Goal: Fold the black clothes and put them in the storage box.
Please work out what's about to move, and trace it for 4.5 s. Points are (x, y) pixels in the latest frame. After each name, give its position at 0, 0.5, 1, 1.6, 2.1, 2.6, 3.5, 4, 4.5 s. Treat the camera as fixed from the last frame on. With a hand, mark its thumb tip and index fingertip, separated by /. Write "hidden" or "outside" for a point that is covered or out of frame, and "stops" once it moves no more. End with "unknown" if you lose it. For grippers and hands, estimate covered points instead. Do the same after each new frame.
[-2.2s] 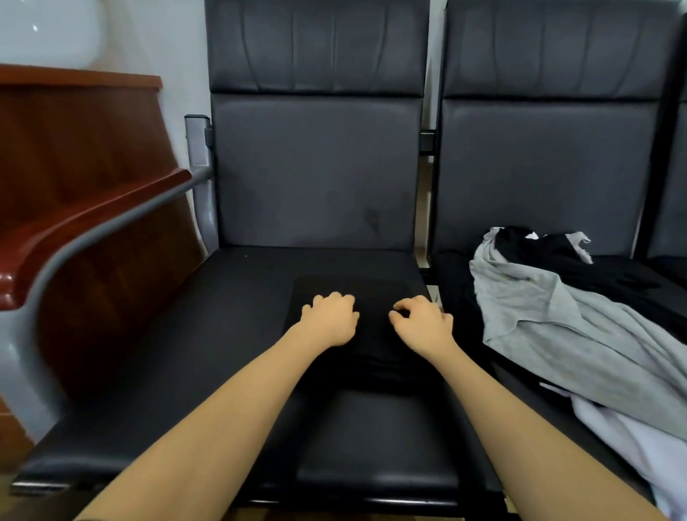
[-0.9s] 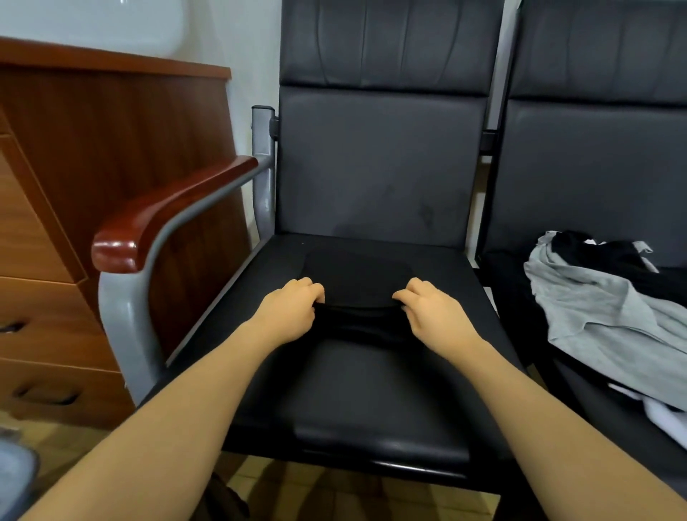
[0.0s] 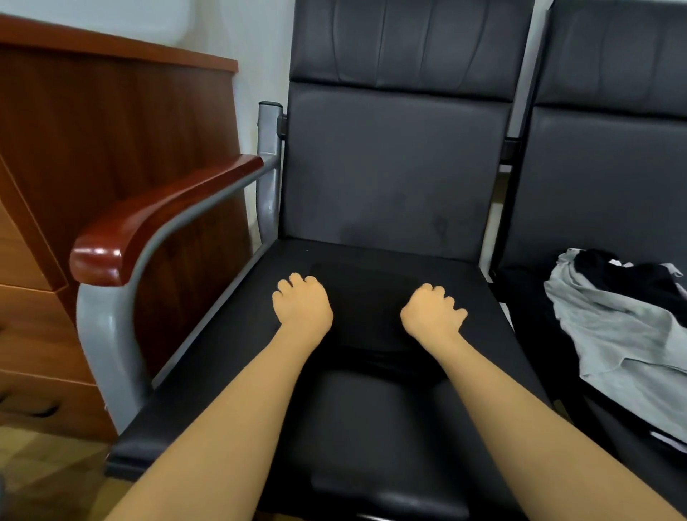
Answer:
folded black garment: (367, 317) (361, 320) (343, 326) outside outside outside outside outside outside
left hand: (320, 299)/(306, 281) (325, 293)/(306, 285) (289, 285)/(275, 256) outside outside outside outside outside outside
right hand: (415, 303)/(424, 295) (400, 302)/(416, 299) (389, 283)/(403, 275) (70, 230)/(107, 220) outside outside outside outside (64, 277)/(27, 277)

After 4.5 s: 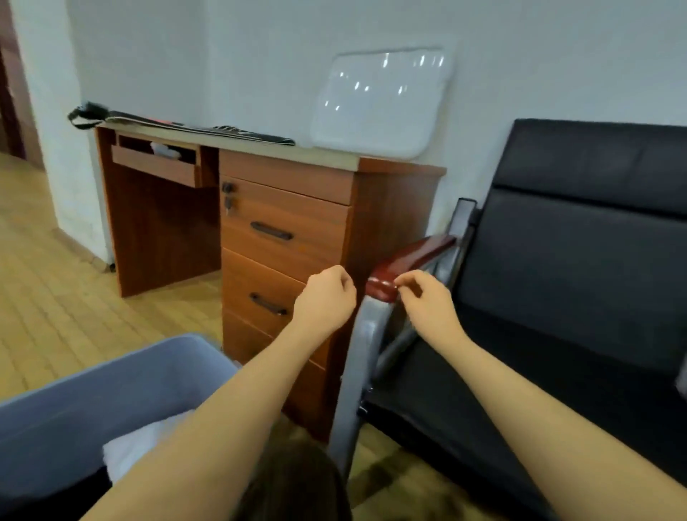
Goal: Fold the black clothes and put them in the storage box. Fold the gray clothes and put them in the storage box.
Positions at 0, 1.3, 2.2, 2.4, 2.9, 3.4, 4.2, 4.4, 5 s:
gray tank top: hidden outside outside outside outside (562, 385) (586, 389) (592, 386) (561, 367)
left hand: (344, 277)/(348, 283) outside outside outside (661, 294)/(658, 306) (539, 327)/(551, 312) (527, 366)/(522, 354) (520, 362)/(515, 359) (507, 331)/(516, 331)
right hand: (398, 288)/(387, 284) outside outside outside outside (575, 329)/(564, 333) (541, 367)/(539, 358) (543, 367)/(541, 359) (560, 352)/(563, 354)

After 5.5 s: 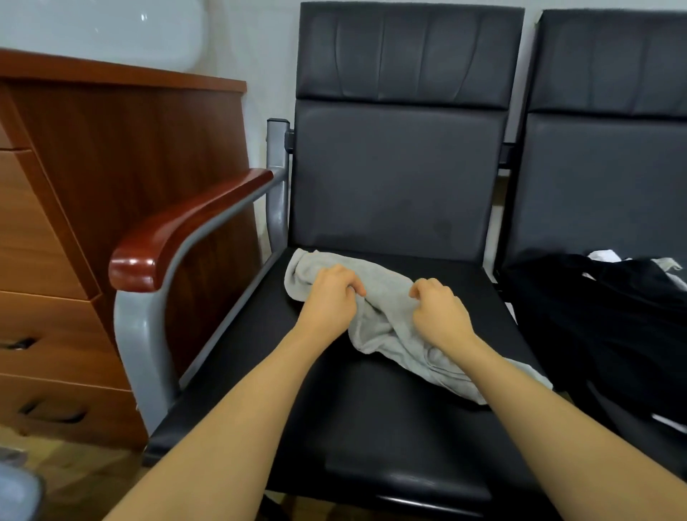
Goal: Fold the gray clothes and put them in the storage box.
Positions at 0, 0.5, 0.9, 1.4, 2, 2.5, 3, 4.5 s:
gray tank top: (389, 319) (397, 310) (380, 301) (376, 304) (379, 314) (387, 307) (362, 232) (374, 239)
left hand: (335, 283)/(358, 292) (405, 324)/(391, 318) (363, 278)/(355, 291) (357, 274)/(346, 288) (323, 277)/(338, 269) (310, 233)/(319, 221) (257, 58)/(279, 42) (216, 81)/(229, 72)
right hand: (423, 300)/(411, 292) (430, 288)/(433, 299) (393, 306)/(394, 281) (401, 291)/(391, 279) (423, 268)/(406, 261) (431, 237)/(415, 231) (492, 65)/(468, 56) (584, 66)/(551, 61)

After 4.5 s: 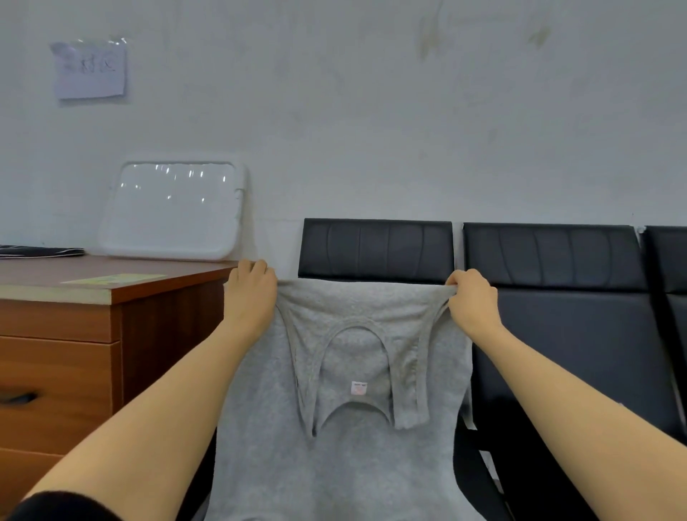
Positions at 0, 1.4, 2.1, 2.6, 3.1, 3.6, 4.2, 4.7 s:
gray tank top: (349, 403) (365, 406) (366, 498) (363, 464) (365, 498) (366, 510) (353, 489) (351, 488)
left hand: (250, 300)/(258, 295) (276, 247)/(263, 260) (289, 385)/(298, 381) (301, 360)/(308, 355) (298, 400)/(313, 400) (302, 490)/outside (306, 473)/(306, 463) (259, 467)/(253, 457)
right hand: (465, 291)/(449, 285) (470, 240)/(474, 261) (420, 376)/(422, 381) (423, 361)/(417, 360) (434, 401)/(420, 406) (438, 459)/(447, 482) (366, 480)/(373, 468) (360, 476)/(364, 452)

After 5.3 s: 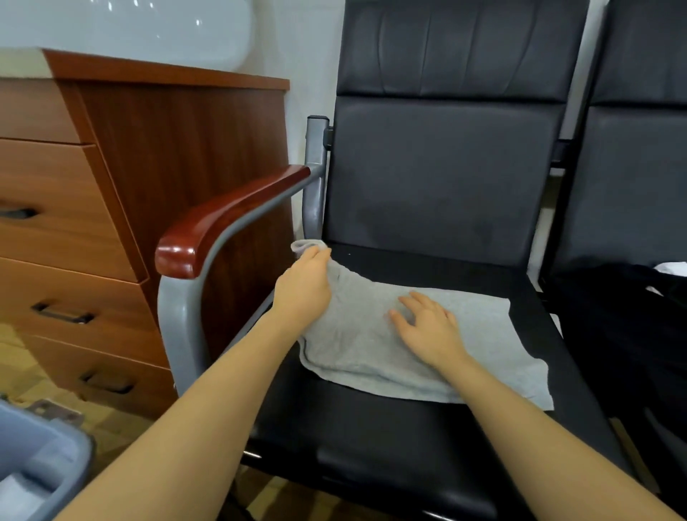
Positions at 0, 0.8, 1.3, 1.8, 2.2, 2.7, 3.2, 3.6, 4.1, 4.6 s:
gray tank top: (399, 335) (486, 359) (425, 329) (391, 316) (383, 314) (388, 312) (389, 313) (393, 316) (396, 317) (380, 322)
left hand: (315, 268)/(324, 246) (512, 305)/(508, 282) (398, 316)/(373, 293) (385, 338)/(389, 331) (433, 340)/(418, 306) (401, 306)/(390, 291) (404, 306)/(402, 277) (424, 335)/(427, 337) (351, 297)/(334, 284) (344, 296)/(325, 276)
right hand: (392, 310)/(398, 294) (541, 306)/(524, 310) (449, 325)/(446, 320) (422, 365)/(410, 340) (443, 315)/(429, 302) (424, 352)/(416, 346) (447, 338)/(444, 349) (470, 314)/(459, 314) (446, 300)/(456, 298) (418, 302)/(433, 301)

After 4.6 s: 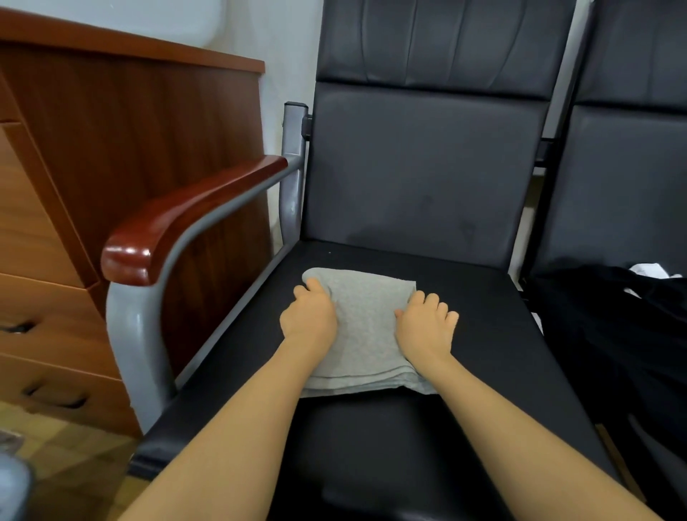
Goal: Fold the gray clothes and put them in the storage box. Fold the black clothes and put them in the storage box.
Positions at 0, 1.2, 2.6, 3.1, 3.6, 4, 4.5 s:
gray tank top: (363, 331) outside outside outside outside outside hidden
left hand: (323, 300)/(303, 278) outside outside outside outside (216, 266)/(235, 268) (599, 306)/(610, 315)
right hand: (402, 306)/(417, 304) (28, 251)/(41, 193) outside outside outside (323, 270)/(308, 273) outside/(662, 321)

